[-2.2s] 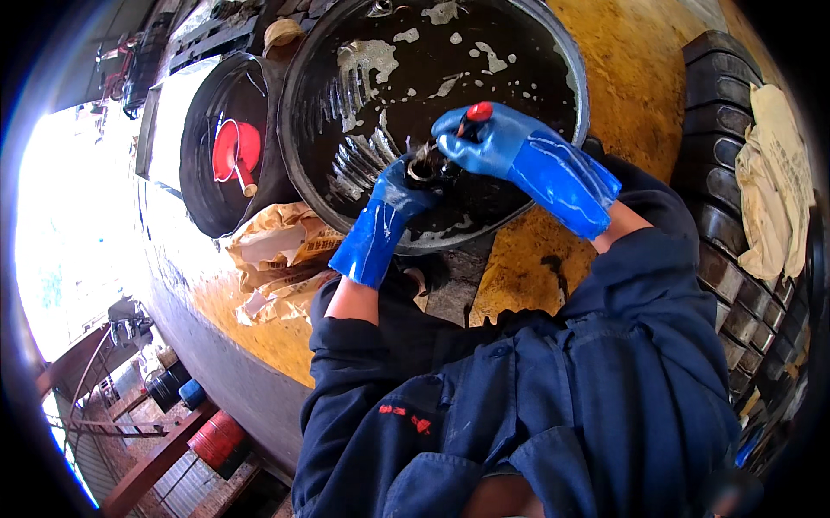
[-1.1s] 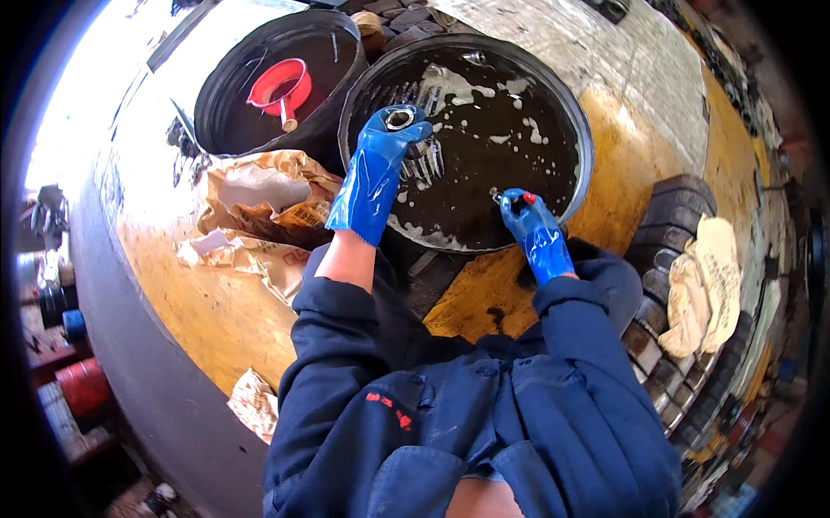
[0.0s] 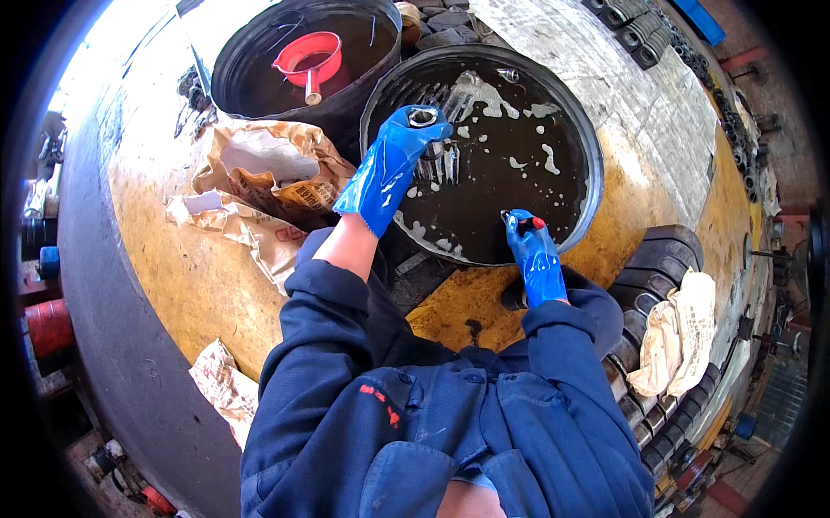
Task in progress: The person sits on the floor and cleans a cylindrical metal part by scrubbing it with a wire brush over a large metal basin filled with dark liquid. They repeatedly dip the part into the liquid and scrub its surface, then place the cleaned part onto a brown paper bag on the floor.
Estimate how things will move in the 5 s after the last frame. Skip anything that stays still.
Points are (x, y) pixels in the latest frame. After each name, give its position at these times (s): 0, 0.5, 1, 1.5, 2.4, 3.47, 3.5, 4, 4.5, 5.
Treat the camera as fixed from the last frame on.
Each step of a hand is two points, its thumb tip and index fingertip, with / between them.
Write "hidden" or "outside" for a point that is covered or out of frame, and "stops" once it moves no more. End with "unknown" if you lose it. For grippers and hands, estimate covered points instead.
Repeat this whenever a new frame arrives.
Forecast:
brush with red-tipped handle: (523, 223) (525, 222) (527, 222) (522, 219) (509, 220) (446, 239) (441, 240) (442, 237) (457, 234) (517, 189)
cylindrical metal sleeve: (423, 118) (427, 120) (431, 120) (274, 140) hidden hidden hidden hidden hidden hidden
cylindrical metal sleeve: hidden hidden hidden hidden hidden hidden hidden hidden (507, 122) (450, 159)
left hand: (446, 124)/(437, 113) (448, 127)/(441, 117) (443, 127)/(442, 119) (262, 127)/(273, 121) (329, 108)/(316, 110) (535, 151)/(528, 122) (531, 149)/(525, 120) (512, 139)/(519, 113) (504, 121)/(497, 103) (449, 144)/(459, 159)
right hand: (512, 218)/(512, 216) (512, 218)/(513, 217) (512, 218)/(512, 216) (513, 217)/(515, 216) (508, 217)/(510, 221) (462, 247)/(461, 244) (458, 249)/(458, 246) (458, 241)/(457, 241) (473, 241)/(469, 238) (506, 191)/(503, 203)

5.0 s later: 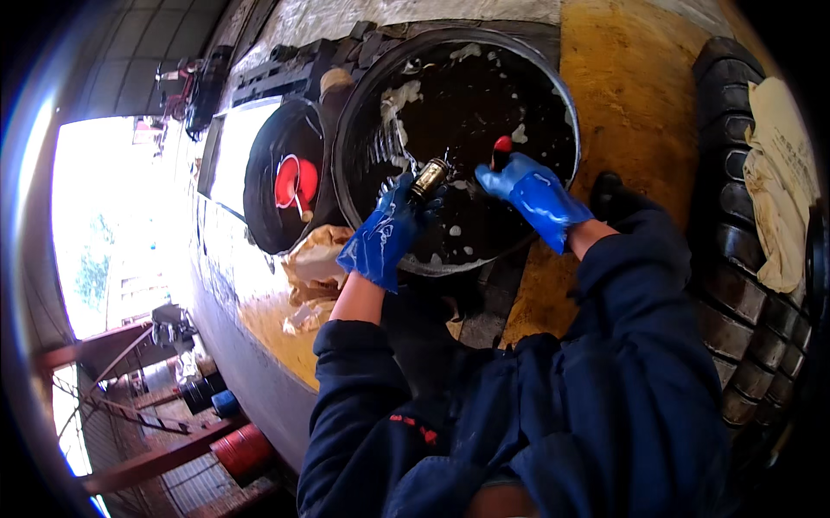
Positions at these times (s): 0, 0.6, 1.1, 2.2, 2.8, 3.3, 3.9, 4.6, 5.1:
brush with red-tipped handle: (498, 159) (471, 172) (502, 167) (487, 171) (499, 162) (498, 163) (489, 180) (505, 173) (493, 158)
cylindrical metal sleeve: (429, 179) (441, 202) (463, 198) (455, 206) (466, 202) (472, 213) (463, 222) (479, 222) (460, 200)
left hand: (416, 170)/(439, 172) (432, 193)/(451, 192) (474, 202)/(464, 192) (475, 216)/(472, 214) (455, 216)/(456, 211) (458, 221)/(455, 210) (459, 226)/(461, 201) (477, 241)/(470, 237) (450, 210)/(446, 193)
right hand: (486, 171)/(499, 180) (444, 181)/(450, 188) (480, 172)/(492, 182) (469, 181)/(479, 192) (478, 168)/(486, 179) (477, 169)/(486, 182) (477, 188)/(491, 196) (491, 184)/(507, 191) (471, 163)/(485, 167)

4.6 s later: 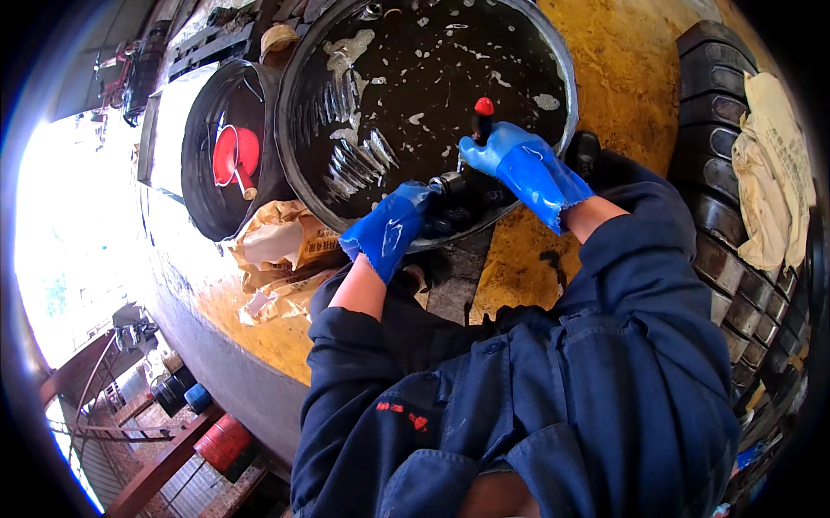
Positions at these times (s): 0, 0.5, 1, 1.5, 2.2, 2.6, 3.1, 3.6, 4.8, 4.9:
brush with red-tipped handle: (479, 132) (466, 114) (462, 111) (472, 118) (453, 127) (455, 102) (472, 127) (440, 168) (446, 133) (444, 135)
cylindrical metal sleeve: (444, 185) (424, 163) (412, 167) (423, 161) (431, 164) (388, 157) (393, 160) (401, 177) (386, 158) (384, 156)
left hand: (442, 207)/(434, 202) (412, 175)/(407, 156) (394, 176)/(395, 154) (412, 167)/(412, 152) (404, 152)/(422, 142) (369, 151)/(387, 151) (372, 149)/(389, 150) (390, 154)/(404, 158) (363, 148)/(378, 143) (361, 146)/(375, 140)
right hand: (463, 145)/(480, 151) (441, 121)/(455, 125) (428, 121)/(439, 132) (448, 116)/(452, 132) (434, 127)/(447, 132) (434, 110)/(428, 112) (464, 131)/(469, 130) (432, 171)/(414, 161) (441, 116)/(442, 125) (438, 123)/(438, 129)

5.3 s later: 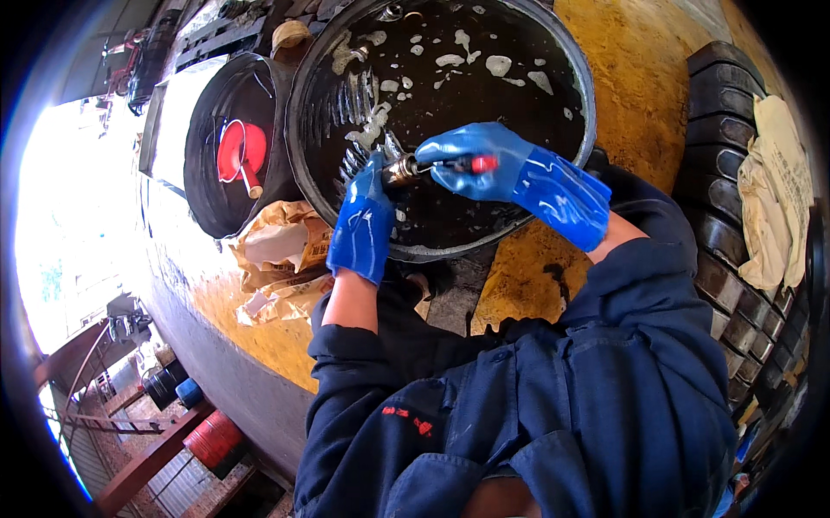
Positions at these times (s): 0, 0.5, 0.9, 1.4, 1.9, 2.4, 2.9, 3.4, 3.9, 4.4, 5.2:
brush with red-tipped handle: (449, 164) (479, 133) (471, 136) (493, 135) (502, 138) (497, 123) (472, 129) (470, 135) (461, 162) (500, 136) (470, 134)
cylindrical metal sleeve: (399, 171) (410, 175) (412, 177) (439, 184) (439, 178) (440, 173) (425, 174) (420, 181) (430, 189) (415, 168) (422, 174)
left hand: (384, 160)/(394, 158) (395, 167)/(413, 167) (396, 161)/(413, 167) (456, 184)/(432, 160) (461, 198)/(455, 169) (460, 183)/(448, 162) (445, 190)/(432, 162) (441, 196)/(439, 166) (442, 210)/(449, 174) (422, 175)/(415, 151) (431, 191)/(429, 156)
right hand: (439, 170)/(422, 159) (462, 144)/(459, 134) (455, 136)/(449, 138) (476, 143)/(483, 150) (483, 147)/(492, 154) (483, 121)/(492, 135) (457, 144)/(458, 147) (464, 146)/(456, 138) (453, 171)/(455, 170) (481, 138)/(495, 153) (450, 152)/(453, 154)

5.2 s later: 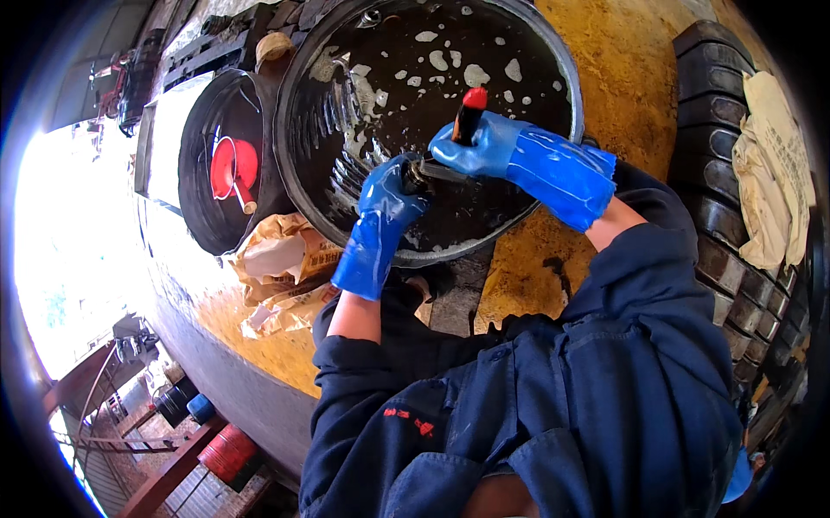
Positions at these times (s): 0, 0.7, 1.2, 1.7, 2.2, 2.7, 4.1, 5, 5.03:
brush with red-tipped handle: (459, 135) (478, 144) (462, 155) (495, 135) (495, 151) (505, 142) (534, 131) (507, 143) (507, 142)
cylindrical metal sleeve: (415, 177) (417, 205) (433, 188) (447, 175) (461, 163) (373, 148) (287, 172) (308, 159) (309, 159)
left hand: (425, 194)/(421, 159) (435, 203)/(446, 194) (451, 208)/(453, 187) (456, 198)/(448, 177) (466, 168)/(452, 153) (391, 152)/(371, 132) (312, 169)/(309, 156) (332, 150)/(324, 136) (332, 150)/(323, 135)
right hand: (441, 154)/(444, 155) (475, 148)/(476, 140) (452, 168)/(450, 169) (489, 142)/(496, 140) (491, 150)/(498, 147) (498, 143)/(505, 140) (520, 135)/(521, 128) (503, 141)/(514, 143) (503, 141)/(513, 142)

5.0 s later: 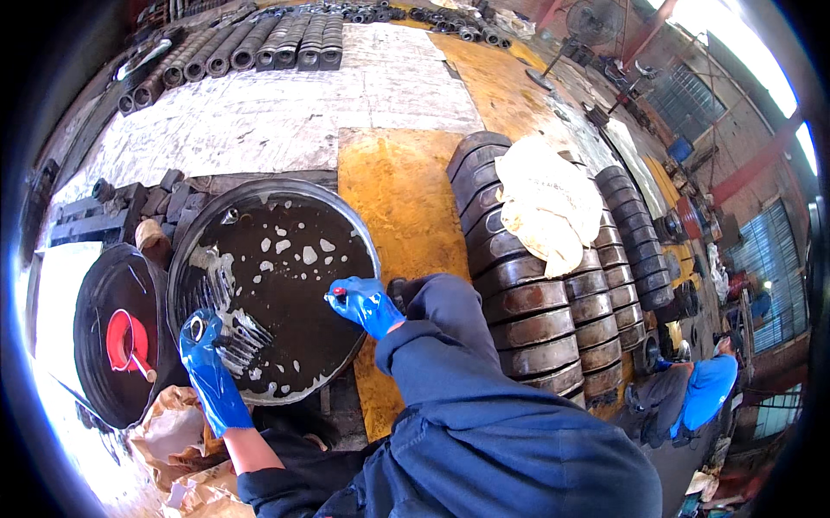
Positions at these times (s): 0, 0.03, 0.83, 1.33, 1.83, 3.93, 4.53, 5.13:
brush with red-tipped handle: (335, 295) (335, 295) (331, 295) (352, 285) (360, 275) (354, 279) (342, 288) (336, 300)
cylindrical metal sleeve: (197, 330) (198, 330) (198, 330) (202, 325) (215, 309) (162, 396) hidden hidden
left hand: (215, 322)/(206, 311) (214, 322)/(206, 310) (214, 327)/(204, 316) (220, 321)/(211, 315) (234, 306)/(221, 303) (147, 399)/(148, 392) (154, 414)/(151, 404) (294, 286)/(261, 277)
right hand: (332, 295)/(340, 294) (332, 295)/(339, 294) (334, 292)/(339, 289) (340, 291)/(340, 287) (347, 285)/(346, 280) (343, 285)/(344, 281) (335, 291)/(337, 288) (333, 298)/(341, 295)

